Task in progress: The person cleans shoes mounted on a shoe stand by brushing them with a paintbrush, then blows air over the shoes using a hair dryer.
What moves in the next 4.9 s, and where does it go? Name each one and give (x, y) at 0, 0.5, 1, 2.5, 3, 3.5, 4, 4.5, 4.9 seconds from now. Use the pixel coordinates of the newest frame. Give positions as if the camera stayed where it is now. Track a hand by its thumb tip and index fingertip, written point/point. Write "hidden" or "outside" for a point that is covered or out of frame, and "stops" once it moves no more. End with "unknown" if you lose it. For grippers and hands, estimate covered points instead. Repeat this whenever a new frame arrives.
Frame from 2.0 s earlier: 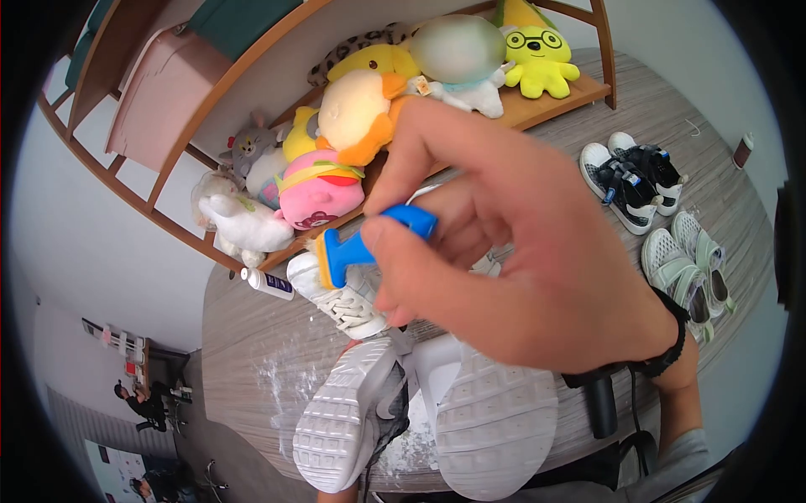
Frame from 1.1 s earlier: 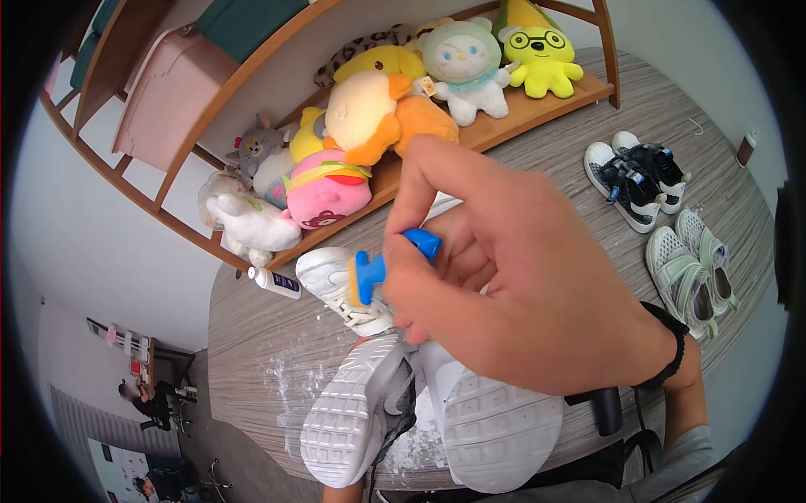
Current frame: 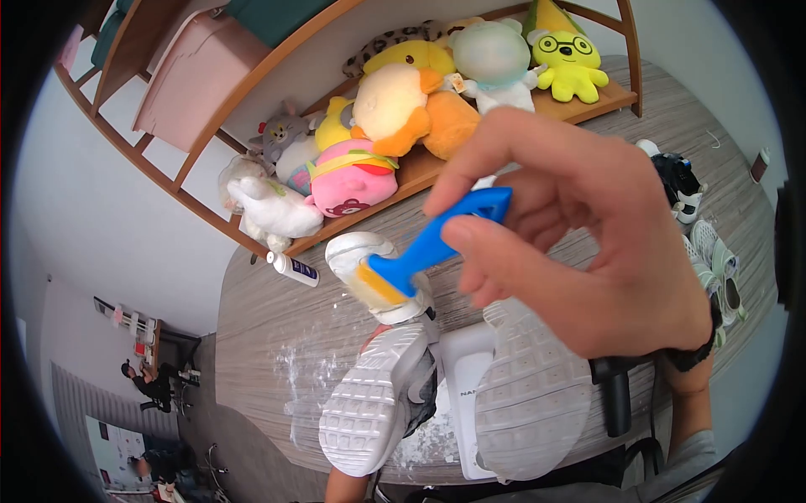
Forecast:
blue-handled paintbrush: (409, 264) (384, 297) (318, 347) (258, 365) (220, 342) (253, 338) (306, 358) (269, 348) (248, 327)
left hand: (389, 300)/(405, 305) (392, 307)/(408, 309) (390, 330)/(404, 332) (381, 332)/(394, 343) (382, 332)/(394, 340) (381, 335)/(392, 343) (377, 332)/(391, 339) (370, 332)/(384, 341) (374, 330)/(385, 340)
right hand: (463, 247)/(453, 225) (433, 304)/(401, 282) (347, 335)/(319, 317) (235, 363)/(240, 352) (187, 338)/(190, 325) (219, 326)/(221, 313) (283, 343)/(290, 341) (244, 332)/(249, 330) (213, 314)/(215, 298)

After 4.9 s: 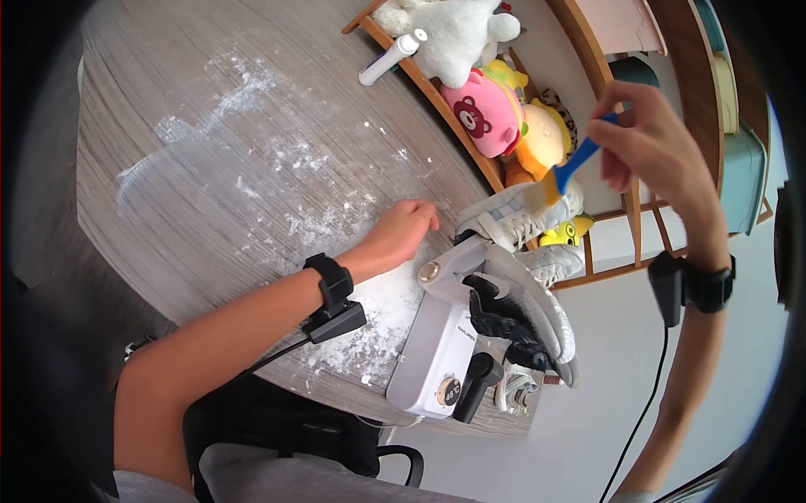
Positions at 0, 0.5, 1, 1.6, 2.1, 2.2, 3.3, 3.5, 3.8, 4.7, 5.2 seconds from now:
blue-handled paintbrush: (572, 166) (618, 228) (558, 401) hidden hidden hidden hidden hidden (463, 369) stops
black and red hair dryer: (479, 381) (479, 381) (479, 381) (481, 384) (482, 387) (475, 388) (504, 388) (506, 365) (500, 346) (482, 386) (507, 417)
left hand: (429, 212)/(429, 229) (442, 217)/(435, 232) (391, 202)/(396, 207) (341, 211)/(345, 211) (354, 252)/(354, 250) (364, 262)/(364, 260) (382, 239)/(379, 230) (382, 233)/(380, 222) (384, 227)/(382, 213) (371, 241)/(380, 217) (376, 208)/(385, 196)
right hand: (594, 126)/(600, 131) (662, 238)/(658, 235) (540, 446)/(558, 441) (451, 432)/(465, 421) (453, 422)/(462, 410) (465, 417)/(481, 405) (533, 404)/(527, 386) (539, 390)/(524, 375) (528, 371)/(523, 360) (507, 412)/(512, 397) (544, 438)/(544, 410)

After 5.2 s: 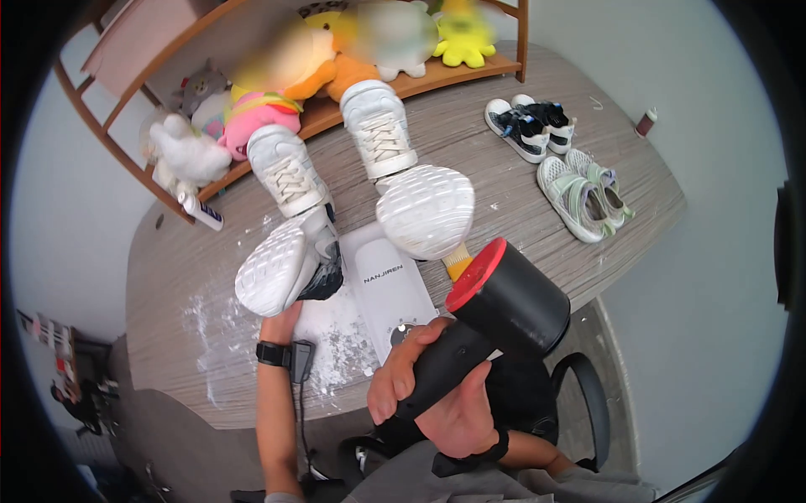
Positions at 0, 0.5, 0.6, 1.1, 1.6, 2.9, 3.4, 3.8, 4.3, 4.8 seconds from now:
black and red hair dryer: (486, 322) (472, 337) (457, 345) (427, 317) (413, 306) (434, 351) (378, 323) (374, 303) (381, 314) (372, 321)
left hand: (288, 266)/(290, 249) (285, 254)/(298, 241) (283, 253)/(300, 241) (280, 244)/(292, 250) (284, 243)/(292, 252) (277, 250)/(292, 236) (268, 229)/(284, 224) (263, 239)/(278, 235) (252, 250)/(265, 247) (257, 241)/(269, 241)
right hand: (491, 356)/(416, 332) (441, 380)/(438, 344) (445, 379)/(451, 340) (418, 356)/(436, 315) (411, 345)/(428, 304) (448, 376)/(455, 320) (391, 351)/(338, 359) (391, 322)/(335, 329) (397, 333)/(338, 317) (386, 340)/(322, 330)

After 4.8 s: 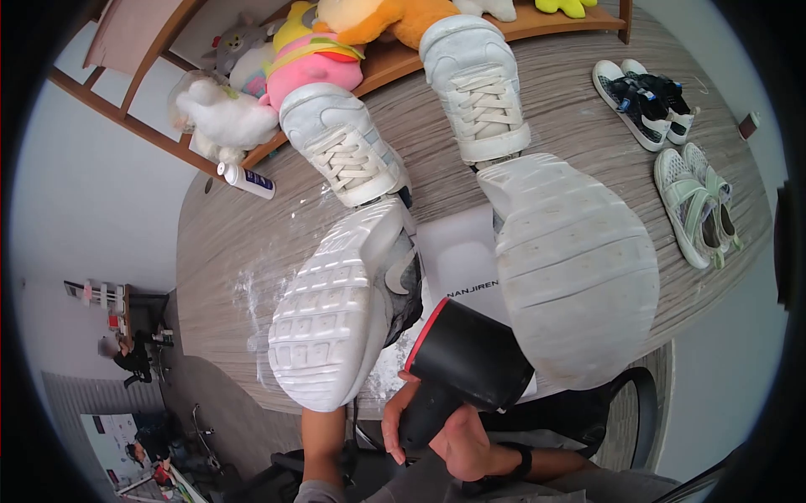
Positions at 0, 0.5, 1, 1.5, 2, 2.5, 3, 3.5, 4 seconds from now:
black and red hair dryer: (455, 372) (438, 446) (435, 385) (461, 398) (474, 397) (326, 356) (347, 341) (484, 422) (698, 130)
left hand: (311, 221)/(326, 220) (322, 230)/(334, 232) (333, 249)/(344, 253) (323, 239)/(324, 262) (324, 237)/(325, 258) (333, 236)/(328, 257) (331, 236)/(327, 257) (325, 240)/(325, 263) (332, 235)/(333, 257)
right hand: (470, 408)/(388, 371) (465, 463)/(421, 432) (403, 431)/(390, 405) (405, 426)/(401, 397) (421, 406)/(430, 373) (326, 397)/(345, 370) (348, 379)/(368, 354) (467, 441)/(500, 426) (754, 223)/(667, 154)

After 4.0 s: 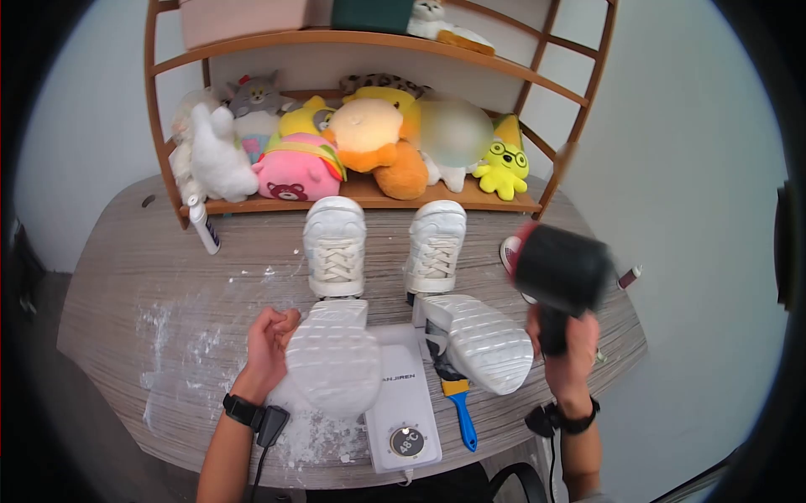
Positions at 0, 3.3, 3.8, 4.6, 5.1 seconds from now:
black and red hair dryer: (558, 283) (483, 293) (497, 269) (431, 204) (389, 266)
right hand: (582, 314)/(541, 295) (489, 292)/(461, 314) (500, 291)/(485, 277) (443, 236)/(456, 228) (411, 284)/(430, 266)

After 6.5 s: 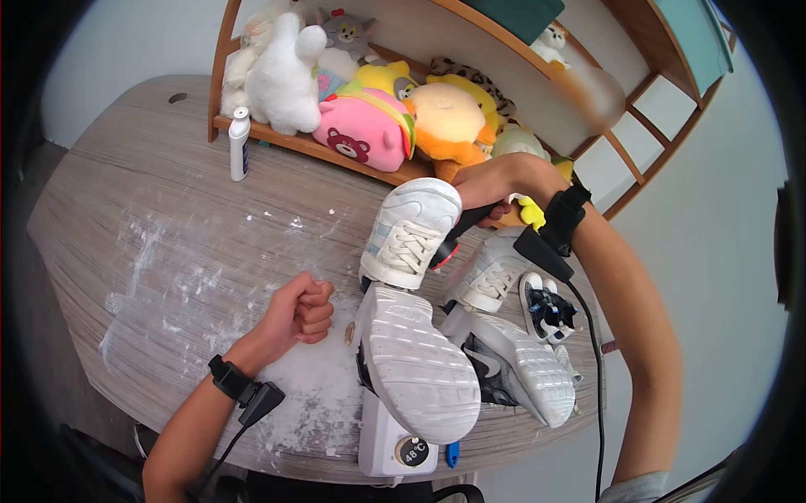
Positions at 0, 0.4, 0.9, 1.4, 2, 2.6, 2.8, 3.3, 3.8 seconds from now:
black and red hair dryer: (453, 235) (544, 146) (517, 230) (492, 260) (520, 280) (570, 192) (572, 195) (462, 235) (490, 59)
left hand: (319, 286)/(300, 302) (318, 283)/(301, 300) (319, 284)/(305, 301) (283, 273)/(290, 291) (306, 270)/(299, 274) (320, 316)/(311, 297) (333, 323)/(327, 295) (316, 292)/(313, 300) (322, 283)/(301, 300)
right hand: (448, 224)/(480, 222) (564, 159)/(552, 175) (532, 279)/(530, 235) (519, 298)/(511, 254) (534, 301)/(535, 267) (596, 209)/(583, 183) (596, 191)/(574, 173) (482, 209)/(479, 209) (536, 85)/(546, 85)

